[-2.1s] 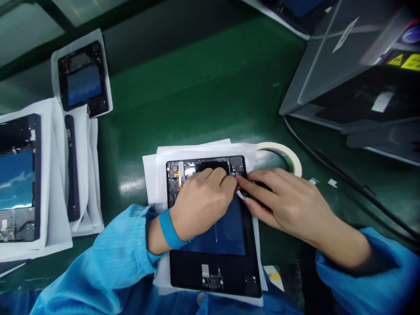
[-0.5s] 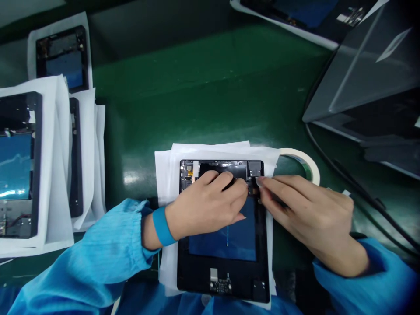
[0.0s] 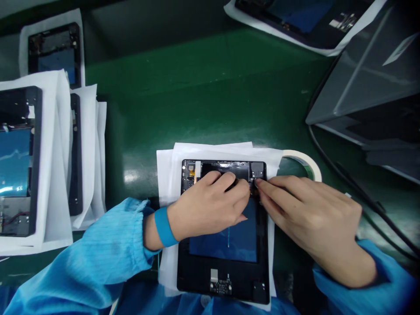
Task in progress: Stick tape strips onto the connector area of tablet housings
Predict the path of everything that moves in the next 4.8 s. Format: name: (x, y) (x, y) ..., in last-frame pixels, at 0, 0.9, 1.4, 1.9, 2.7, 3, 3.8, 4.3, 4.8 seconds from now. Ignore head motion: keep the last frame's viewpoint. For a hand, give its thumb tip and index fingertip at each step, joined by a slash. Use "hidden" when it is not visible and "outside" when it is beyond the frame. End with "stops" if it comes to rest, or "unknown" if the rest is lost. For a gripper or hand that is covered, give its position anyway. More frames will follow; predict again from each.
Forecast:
black tablet housing on white sheet: (55, 54) outside outside (197, 225) (198, 215) stops
small white tape strip: outside outside outside outside outside outside (232, 175) (228, 173) (221, 158)
left hand: (243, 215)/(243, 190) (184, 210)/(185, 193) (178, 197)/(178, 185) (137, 213)/(159, 195) (147, 243)/(148, 208) (159, 232)/(163, 207) (221, 167)/(219, 174) (218, 168)/(213, 176) (215, 165)/(212, 176)
right hand: (264, 189)/(259, 185) (58, 91)/(71, 96) outside/(32, 25) (262, 266)/(243, 256) (289, 193)/(323, 169) (326, 177)/(324, 152) (237, 174)/(227, 166) (232, 173)/(226, 164) (229, 161)/(225, 160)

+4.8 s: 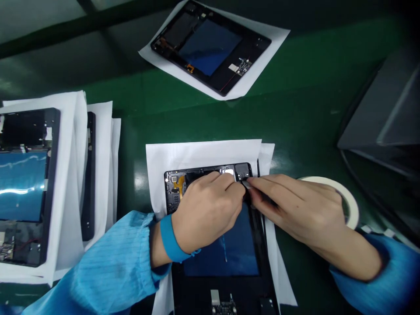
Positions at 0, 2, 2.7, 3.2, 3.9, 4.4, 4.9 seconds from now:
black tablet housing on white sheet: (210, 47) (210, 47) (210, 47) (210, 47) (210, 47) (210, 47) (113, 66)
left hand: (239, 192)/(234, 202) (187, 216)/(184, 197) (185, 223)/(184, 192) (185, 222)/(183, 194) (181, 217)/(180, 195) (178, 156)/(152, 129) (142, 93)/(134, 89)

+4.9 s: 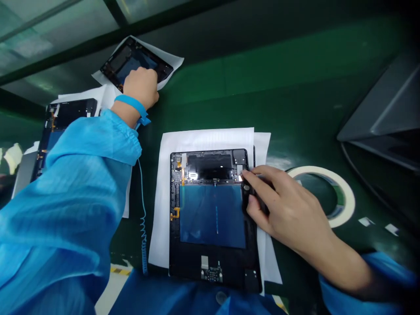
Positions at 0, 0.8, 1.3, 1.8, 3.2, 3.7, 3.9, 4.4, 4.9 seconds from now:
black tablet housing on white sheet: (136, 66) (201, 200) (207, 208) (211, 218) stops
small white tape strip: hidden hidden outside (313, 219) (181, 158) hidden hidden hidden hidden
small white tape strip: outside outside outside outside outside outside outside outside (375, 189)
left hand: (158, 89)/(151, 86) outside/(210, 296) (202, 300)/(219, 287) (185, 226)/(185, 215) (179, 182)/(183, 166) (177, 174)/(188, 160) (177, 173)/(187, 158) (178, 175)/(188, 158) (189, 180)/(195, 169)
right hand: (251, 193)/(242, 174) (287, 210)/(274, 198) unknown

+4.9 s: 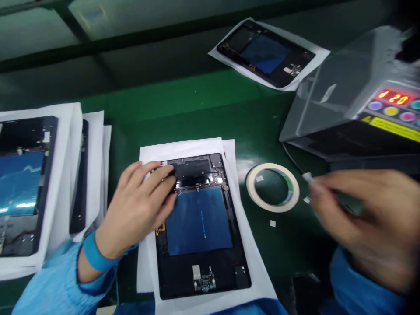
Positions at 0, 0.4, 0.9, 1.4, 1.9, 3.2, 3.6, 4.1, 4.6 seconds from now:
small white tape strip: (307, 178) (226, 195) (225, 188) (226, 189) (218, 193) (217, 175) stops
left hand: (172, 193)/(177, 181) (221, 183)/(214, 183) (213, 181)/(211, 184) (217, 182)/(217, 184) (214, 182)/(209, 187) (210, 179)/(207, 187) stops
right hand: (305, 179)/(303, 176) (230, 191)/(221, 179) (230, 186)/(220, 170) (230, 186)/(220, 174) (223, 190)/(217, 175) (223, 182)/(218, 178) (222, 181)/(220, 178) (225, 184)/(221, 184) (227, 193)/(219, 183)

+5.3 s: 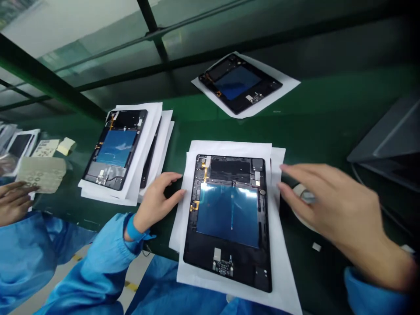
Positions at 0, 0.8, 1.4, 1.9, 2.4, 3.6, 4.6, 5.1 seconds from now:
black tablet housing on white sheet: (239, 83) (207, 84) (238, 209) (232, 211) stops
small white tape strip: hidden hidden hidden outside (289, 202) (213, 158) hidden hidden
left hand: (182, 188)/(181, 176) (190, 173)/(192, 166) (199, 212)/(205, 183) (186, 213)/(190, 201) (206, 190)/(205, 179) (209, 176)/(213, 167) (210, 169)/(224, 154) (209, 170)/(221, 154)
right hand: (277, 179)/(278, 165) (236, 92)/(246, 92) (242, 305)/(225, 278) outside (275, 204)/(273, 199) (217, 160)/(219, 162) outside outside

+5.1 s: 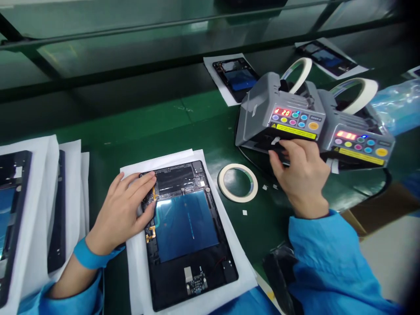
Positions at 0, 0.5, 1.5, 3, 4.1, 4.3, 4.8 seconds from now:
small white tape strip: (276, 141) (278, 141) (207, 200) (207, 201) (208, 203) (209, 184) (207, 182)
left hand: (152, 202)/(158, 180) (153, 202)/(159, 180) (191, 186)/(187, 192) (206, 189)/(200, 195) (196, 185)/(195, 193) stops
right hand: (273, 156)/(275, 144) (278, 149)/(276, 146) (213, 195)/(207, 186) (209, 193)/(202, 180) (211, 196)/(202, 187) (212, 186)/(203, 176) (209, 184)/(205, 178)

